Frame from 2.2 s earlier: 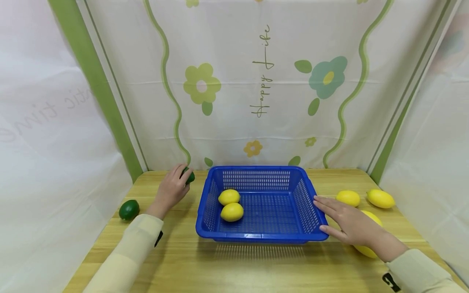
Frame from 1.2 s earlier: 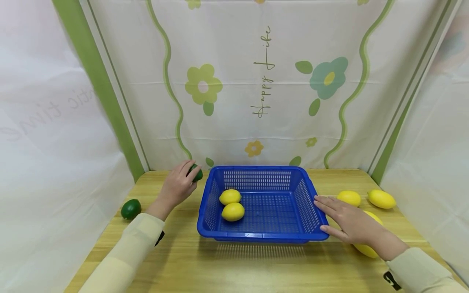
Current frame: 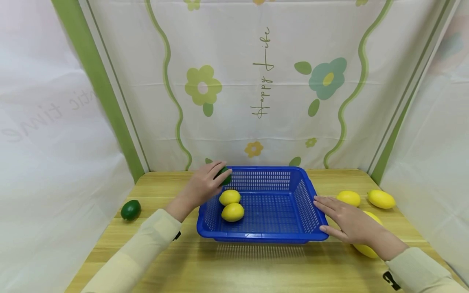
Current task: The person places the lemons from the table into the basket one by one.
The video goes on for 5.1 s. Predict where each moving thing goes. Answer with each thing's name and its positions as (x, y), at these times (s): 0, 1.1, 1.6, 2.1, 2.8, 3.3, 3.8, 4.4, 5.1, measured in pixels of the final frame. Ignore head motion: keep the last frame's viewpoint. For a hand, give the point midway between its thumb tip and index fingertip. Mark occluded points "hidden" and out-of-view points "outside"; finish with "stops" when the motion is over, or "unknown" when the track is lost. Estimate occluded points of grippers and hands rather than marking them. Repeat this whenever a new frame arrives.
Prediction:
green lemon: (223, 176) (239, 193) (241, 200) (243, 203) (245, 205) (283, 191) stops
left hand: (227, 178) (244, 197) (246, 204) (248, 207) (249, 207) (247, 206) (245, 206) (241, 205) (220, 198)

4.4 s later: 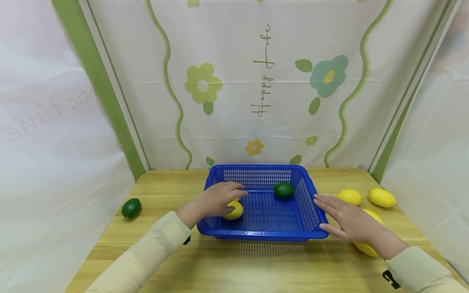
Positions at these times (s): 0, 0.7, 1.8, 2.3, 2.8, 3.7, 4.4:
left hand: (241, 203) (221, 196) (169, 196) (147, 197) (137, 202) (133, 206) (133, 205)

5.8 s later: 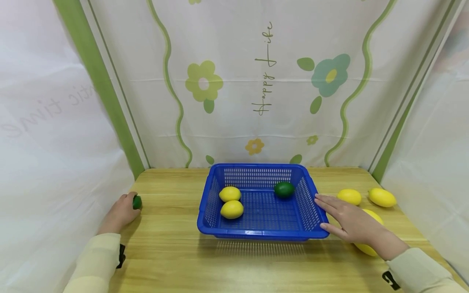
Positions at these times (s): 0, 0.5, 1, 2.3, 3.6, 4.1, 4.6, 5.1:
green lemon: (134, 203) (135, 201) (139, 197) (155, 186) (179, 182) (189, 182) (197, 183) (204, 184)
left hand: (134, 204) (136, 201) (140, 197) (153, 187) (180, 183) (190, 184) (199, 185) (206, 187)

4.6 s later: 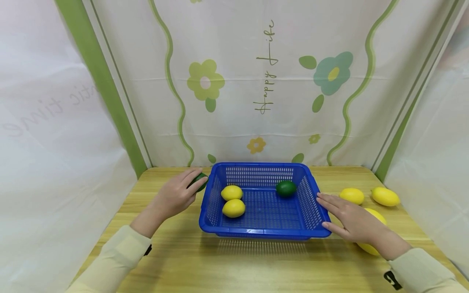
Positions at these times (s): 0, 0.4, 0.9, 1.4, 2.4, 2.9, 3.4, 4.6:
green lemon: (199, 182) (205, 183) (215, 184) (225, 188) (232, 195) (231, 201) (230, 205) (229, 213)
left hand: (200, 184) (208, 185) (217, 188) (227, 193) (235, 200) (234, 205) (232, 209) (231, 212)

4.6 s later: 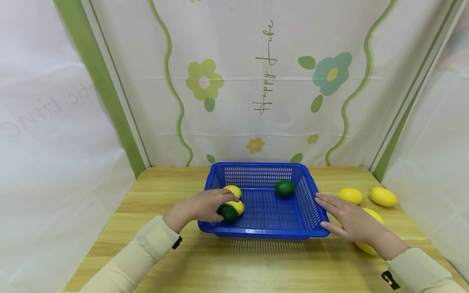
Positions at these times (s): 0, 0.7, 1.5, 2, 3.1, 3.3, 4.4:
green lemon: (228, 212) (244, 221) stops
left hand: (230, 212) (229, 211) (227, 210) (222, 209) (206, 211) (202, 212) unknown
right hand: (321, 214) (320, 214) (321, 213) (322, 208) (333, 202) (336, 201) (358, 198)

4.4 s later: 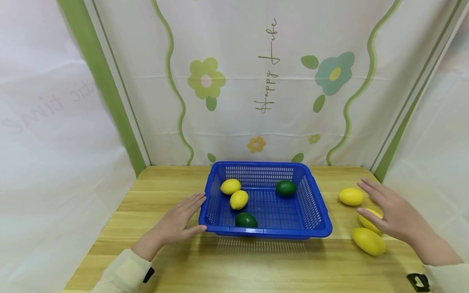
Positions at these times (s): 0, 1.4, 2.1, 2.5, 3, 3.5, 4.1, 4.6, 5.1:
right hand: (360, 199) (381, 205) (371, 210) (368, 212) (366, 214) (366, 215) (367, 215) (366, 216) (368, 212)

